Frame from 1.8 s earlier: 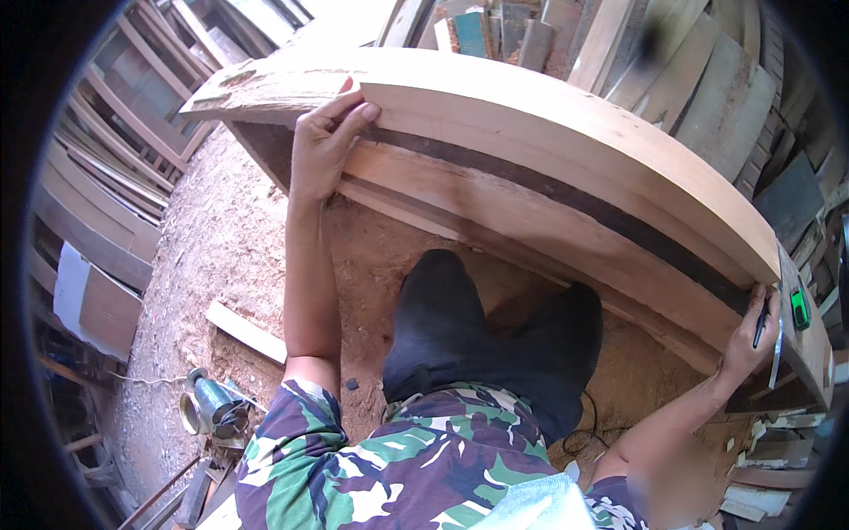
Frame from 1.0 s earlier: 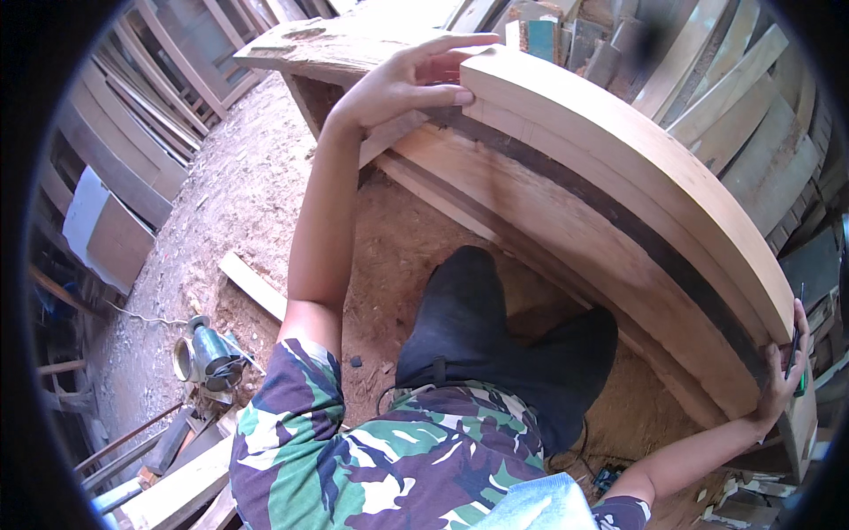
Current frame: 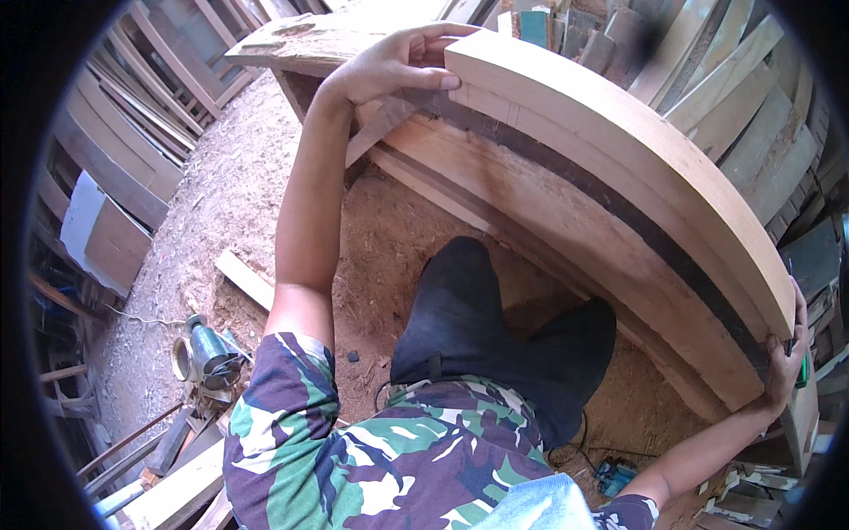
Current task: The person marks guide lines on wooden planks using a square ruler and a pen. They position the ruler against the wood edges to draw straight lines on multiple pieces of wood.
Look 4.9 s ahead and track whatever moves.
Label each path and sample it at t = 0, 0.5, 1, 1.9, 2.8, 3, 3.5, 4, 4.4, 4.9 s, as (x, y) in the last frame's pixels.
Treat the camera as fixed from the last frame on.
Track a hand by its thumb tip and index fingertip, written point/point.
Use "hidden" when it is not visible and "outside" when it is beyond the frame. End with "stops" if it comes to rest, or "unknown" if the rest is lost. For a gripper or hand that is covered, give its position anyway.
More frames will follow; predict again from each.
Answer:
light wooden plank: (659, 150) (655, 143) (651, 138) (683, 138) hidden hidden hidden hidden hidden hidden
reddish wooden plank: hidden hidden hidden hidden hidden (254, 284) (254, 284) (254, 284) (252, 286) (260, 308)
pale grooved wooden plank: (248, 282) (248, 282) (248, 282) (248, 282) (263, 284) (258, 291) (262, 305) (262, 307) (261, 320) (261, 320)
left hand: (459, 87)/(481, 32) (466, 91)/(487, 22) (473, 93)/(496, 26) (487, 85)/(494, 32) (312, 301)/(276, 309) (297, 307)/(276, 315) (279, 334)/(268, 333) (299, 307)/(278, 312) (299, 307)/(284, 330) (275, 330)/(305, 315)
right hand: (772, 337)/(789, 282) (771, 339)/(791, 280) (773, 337)/(792, 281) (786, 335)/(797, 286) (636, 268)/(668, 222) (638, 267)/(669, 223) (643, 273)/(672, 234) (646, 276)/(674, 241) (649, 281)/(675, 250) (653, 282)/(676, 253)

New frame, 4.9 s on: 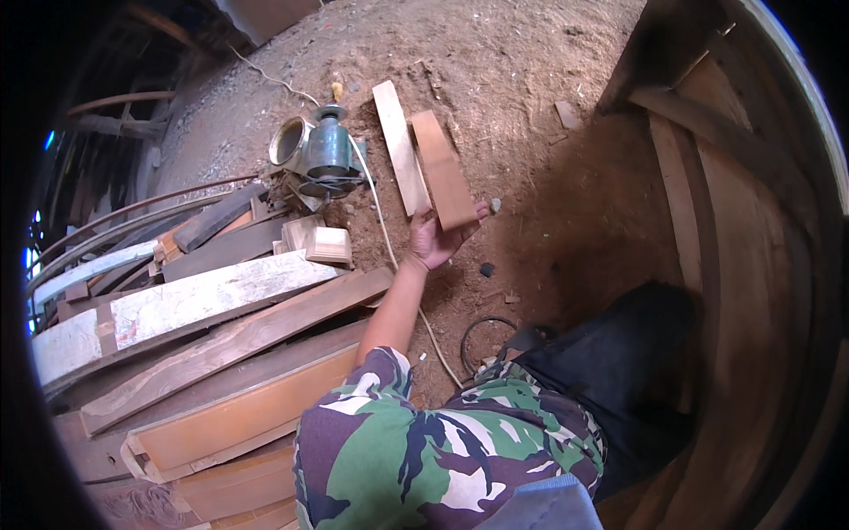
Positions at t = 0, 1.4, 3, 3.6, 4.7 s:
left hand: (433, 193)/(471, 195) (711, 146)/(774, 115) unknown

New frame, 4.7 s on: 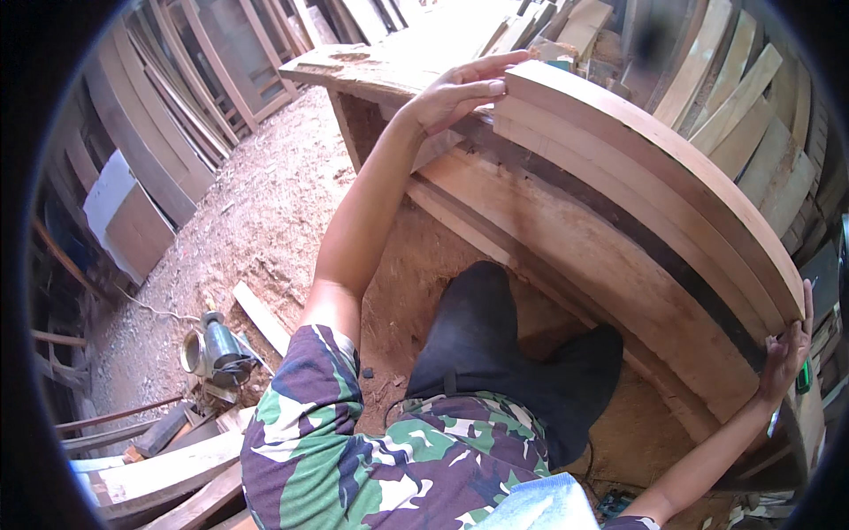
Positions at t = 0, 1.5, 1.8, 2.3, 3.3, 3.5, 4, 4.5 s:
reddish wooden plank: (683, 159) (717, 177) (718, 178) (717, 173) (697, 198) (701, 202) (666, 178) (652, 158)
black pen: hidden hidden hidden hidden (805, 301) (806, 300) (791, 304) (787, 299)
left hand: (508, 92)/(523, 59) (535, 107)/(546, 95) (534, 107)/(545, 93) (539, 107)/(548, 91) (478, 95)/(480, 64) (469, 90)/(470, 54) (407, 76)/(419, 50) (402, 67)/(420, 57)
right hand: (799, 323)/(804, 284) (812, 352)/(820, 318) (811, 353)/(821, 320) (810, 357)/(821, 326) (779, 340)/(800, 298) (778, 340)/(797, 293) (769, 325)/(788, 278) (769, 316)/(784, 273)

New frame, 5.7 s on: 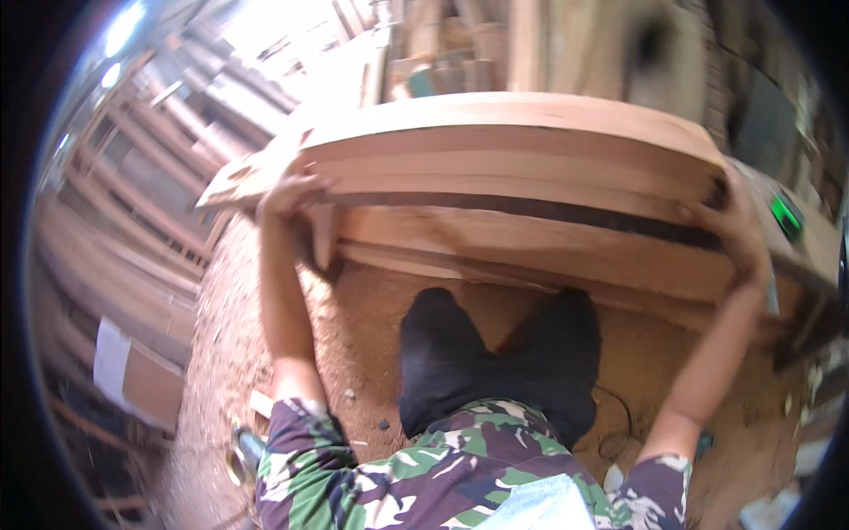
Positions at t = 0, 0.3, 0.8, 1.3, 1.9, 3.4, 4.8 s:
reddish wooden plank: (511, 126) (520, 120) (542, 126) (566, 137) stops
black pen: hidden hidden (733, 190) (764, 262) (686, 289) (693, 285) (655, 274)
metal square ruler: (771, 291) (771, 291) (766, 243) (758, 205) (705, 195) (660, 213) (624, 186)
left hand: (325, 182)/(320, 142) (344, 180)/(329, 125) (332, 174)/(326, 125) (271, 129)/(263, 114) (652, 121)/(633, 104) (607, 113)/(589, 113) (611, 119)/(588, 111)
right hand: (678, 210)/(690, 150) (704, 216)/(710, 165) (703, 217)/(731, 152) (761, 255)/(778, 234) (643, 273)/(681, 253) (686, 282)/(706, 264) (652, 264)/(652, 241)

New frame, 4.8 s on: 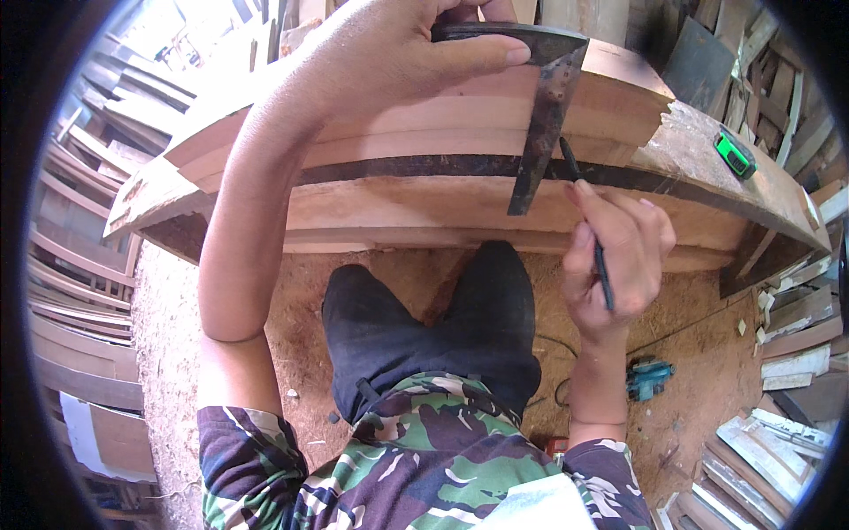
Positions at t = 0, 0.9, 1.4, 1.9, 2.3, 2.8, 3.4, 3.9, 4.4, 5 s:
black pen: (590, 225) (687, 199) (648, 183) (622, 169) (589, 222) (685, 133) (707, 215) (703, 216) (663, 183) (647, 219)
metal square ruler: (548, 117) (562, 121) (562, 120) (560, 121) (559, 123) (557, 119) (607, 134) (597, 130) (602, 128) (606, 134)
left hand: (519, 45)/(487, 38) (532, 44)/(512, 44) (535, 41)/(514, 42) (525, 45)/(504, 47) (531, 44)/(507, 45) (525, 45)/(506, 48) (590, 55)/(564, 52) (573, 45)/(555, 40) (580, 48)/(562, 40) (602, 54)/(570, 52)
right hand: (584, 213)/(582, 188) (688, 198)/(685, 164) (639, 184)/(644, 146) (602, 171)/(611, 128) (581, 221)/(583, 185) (676, 125)/(661, 89) (709, 213)/(706, 180) (698, 213)/(698, 183) (644, 181)/(657, 150) (637, 200)/(637, 186)

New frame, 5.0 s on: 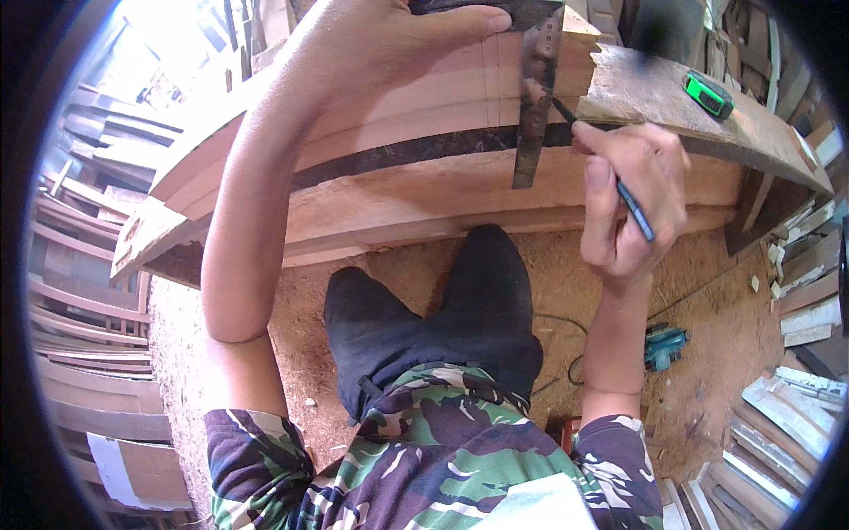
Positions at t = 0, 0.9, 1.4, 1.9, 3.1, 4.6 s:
black pen: (605, 170) (698, 81) (706, 140) (689, 148) (616, 178) (334, 282)
metal square ruler: (536, 89) (534, 85) (554, 90) (553, 93) (554, 87) (326, 294)
left hand: (506, 9)/(479, 17) (495, 10)/(473, 15) (512, 6)/(489, 12) (516, 5)/(492, 11) (518, 16)/(495, 21) (312, 294)/(308, 285)
right hand: (589, 152)/(585, 137) (694, 68)/(668, 34) (720, 148)/(706, 107) (693, 146)/(684, 113) (608, 169)/(603, 146) (339, 309)/(315, 287)

